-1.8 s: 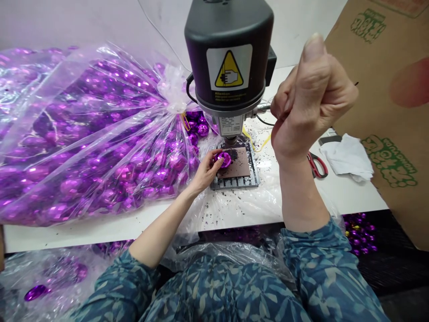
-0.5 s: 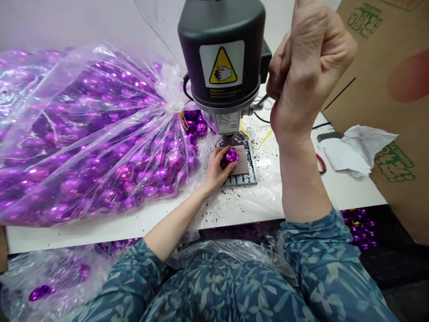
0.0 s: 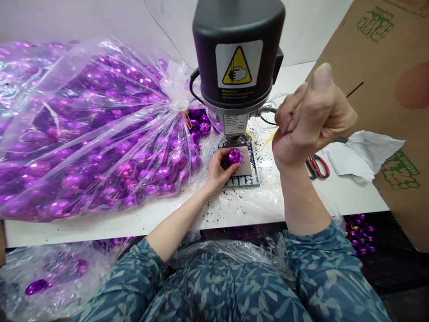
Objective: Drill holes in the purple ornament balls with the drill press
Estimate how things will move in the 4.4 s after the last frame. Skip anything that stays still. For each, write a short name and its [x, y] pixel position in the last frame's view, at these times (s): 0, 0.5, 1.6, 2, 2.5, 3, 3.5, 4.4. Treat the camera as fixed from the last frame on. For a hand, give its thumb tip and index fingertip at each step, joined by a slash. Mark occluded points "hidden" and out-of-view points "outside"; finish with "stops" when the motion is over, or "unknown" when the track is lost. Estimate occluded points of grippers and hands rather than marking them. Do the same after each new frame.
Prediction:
shiny purple ornament ball: [235, 157] [234, 157] [227, 224] hidden hidden hidden hidden hidden
shiny purple ornament ball: hidden hidden hidden hidden [219, 155] [231, 154] [235, 157] [234, 157]
metal drill press lever: [269, 110] [270, 114] [269, 100] [271, 100] [270, 105] [274, 105] [272, 106] [269, 112]
left hand: [239, 163]/[231, 151] [240, 163]/[231, 151] [215, 140]/[215, 138] [215, 134]/[214, 127] [217, 150]/[216, 144] [232, 158]/[225, 147] [240, 164]/[232, 150] [241, 164]/[233, 150]
right hand: [354, 51]/[297, 128] [303, 117]/[295, 150] outside/[304, 93] [342, 5]/[302, 96] unknown

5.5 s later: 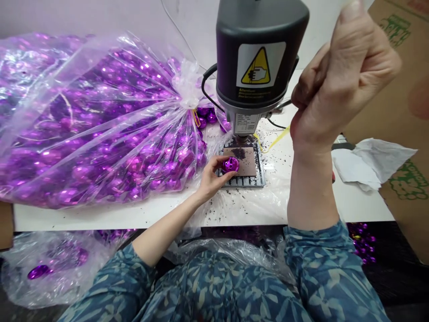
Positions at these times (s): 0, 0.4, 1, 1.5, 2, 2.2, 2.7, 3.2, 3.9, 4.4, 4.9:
shiny purple ornament ball: [231, 165] [225, 177] [228, 199] [219, 201] [219, 200] [221, 203] [220, 198] [221, 191] [219, 186] [237, 160] [235, 159]
left hand: [237, 172]/[229, 159] [231, 189]/[217, 178] [233, 213]/[220, 197] [226, 214]/[212, 209] [228, 214]/[214, 211] [231, 217]/[217, 206] [231, 207]/[214, 198] [229, 200]/[216, 197] [225, 192]/[214, 182] [241, 167]/[233, 153] [239, 165]/[231, 152]
right hand: outside/[325, 77] outside/[318, 84] outside/[316, 82] outside/[314, 87] outside/[313, 86] outside/[314, 89] outside/[315, 89] [384, 4]/[313, 91] [384, 6]/[311, 91] unknown

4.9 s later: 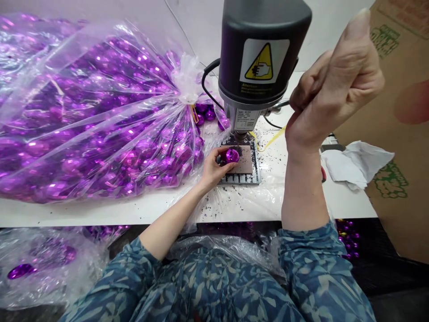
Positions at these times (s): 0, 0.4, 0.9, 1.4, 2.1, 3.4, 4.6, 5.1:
shiny purple ornament ball: [232, 157] [230, 154] [237, 154] [237, 152] [237, 155] [237, 154] [229, 230] [230, 237]
metal drill press lever: [284, 104] [286, 96] [288, 93] [288, 93] hidden [279, 118] [285, 97] [287, 94]
left hand: [236, 163]/[229, 150] [234, 160]/[229, 146] [241, 158]/[234, 146] [239, 156]/[233, 145] [241, 161]/[235, 148] [241, 161]/[236, 148] [230, 235]/[231, 241] [214, 133]/[221, 127]
right hand: [366, 36]/[303, 57] outside/[328, 40] outside/[337, 34] outside/[338, 39] unknown

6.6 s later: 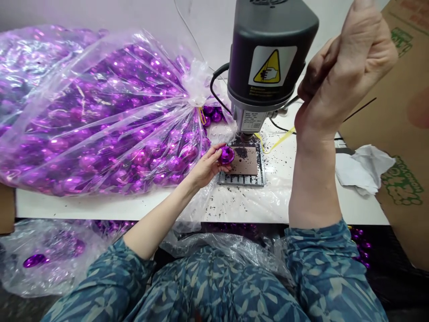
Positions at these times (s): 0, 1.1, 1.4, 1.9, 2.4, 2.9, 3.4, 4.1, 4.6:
shiny purple ornament ball: [226, 156] [238, 153] [241, 156] [242, 157] [243, 157] [243, 157] [243, 157] [228, 221] hidden
metal drill press lever: [292, 101] [292, 103] [292, 103] [289, 108] [285, 112] [285, 116] [285, 122] [292, 99] [294, 97]
left hand: [226, 150]/[227, 145] [241, 155]/[237, 145] [245, 163]/[239, 148] [245, 164]/[239, 150] [245, 164]/[241, 150] [246, 164]/[241, 149] [246, 164]/[241, 150] [234, 205]/[237, 197] [223, 120]/[228, 114]
right hand: outside/[335, 62] [363, 8]/[334, 53] outside/[336, 54] [371, 47]/[333, 30] [357, 83]/[300, 122] [325, 120]/[303, 147] [311, 135]/[297, 157] outside/[330, 85] [364, 3]/[330, 86]

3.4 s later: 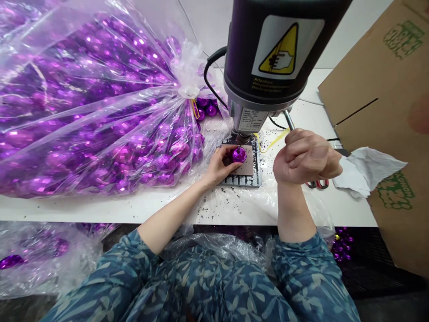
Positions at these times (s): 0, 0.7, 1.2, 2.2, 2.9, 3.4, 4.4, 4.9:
shiny purple ornament ball: [239, 156] [221, 225] hidden hidden hidden hidden hidden hidden
shiny purple ornament ball: hidden hidden hidden [212, 150] [230, 154] [239, 156] stops
metal drill press lever: [290, 122] [303, 95] [305, 92] [303, 96] [301, 98] [304, 97] [293, 113] [291, 115]
left hand: [242, 163]/[237, 148] [228, 208]/[231, 200] [218, 114]/[224, 107] [215, 141]/[219, 138] [234, 155]/[231, 143] [242, 163]/[239, 148] stops

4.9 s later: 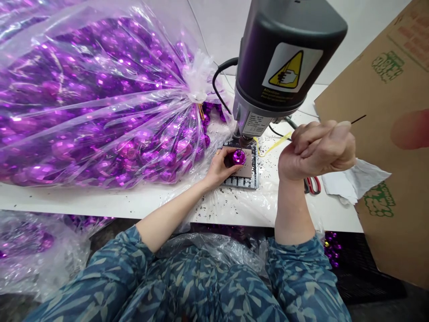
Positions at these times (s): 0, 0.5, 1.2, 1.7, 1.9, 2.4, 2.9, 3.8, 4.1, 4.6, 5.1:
shiny purple ornament ball: [239, 158] [238, 158] [233, 180] [216, 244] hidden hidden hidden hidden hidden hidden hidden
shiny purple ornament ball: hidden hidden hidden hidden hidden hidden [217, 135] [230, 153] [235, 153] [238, 158] [238, 158]
metal drill press lever: [291, 123] [291, 126] [299, 113] [299, 112] [300, 111] [301, 113] [302, 113] [300, 115] [301, 116] [300, 117] [295, 121]
left hand: [242, 166]/[237, 152] [243, 166]/[237, 152] [235, 189]/[237, 177] [214, 127]/[217, 121] [215, 123]/[215, 118] [211, 125]/[215, 116] [214, 126]/[217, 127] [230, 154]/[224, 146] [236, 156]/[229, 148] [240, 166]/[237, 151] [241, 166]/[237, 151]
right hand: [344, 123]/[311, 154] [322, 141]/[306, 161] [397, 25]/[336, 111] [401, 30]/[338, 119] [399, 35]/[335, 117] [394, 44]/[329, 116] [398, 42]/[333, 115] [408, 57]/[329, 111] [416, 63]/[322, 105] [412, 64]/[320, 98] [378, 105]/[317, 145]

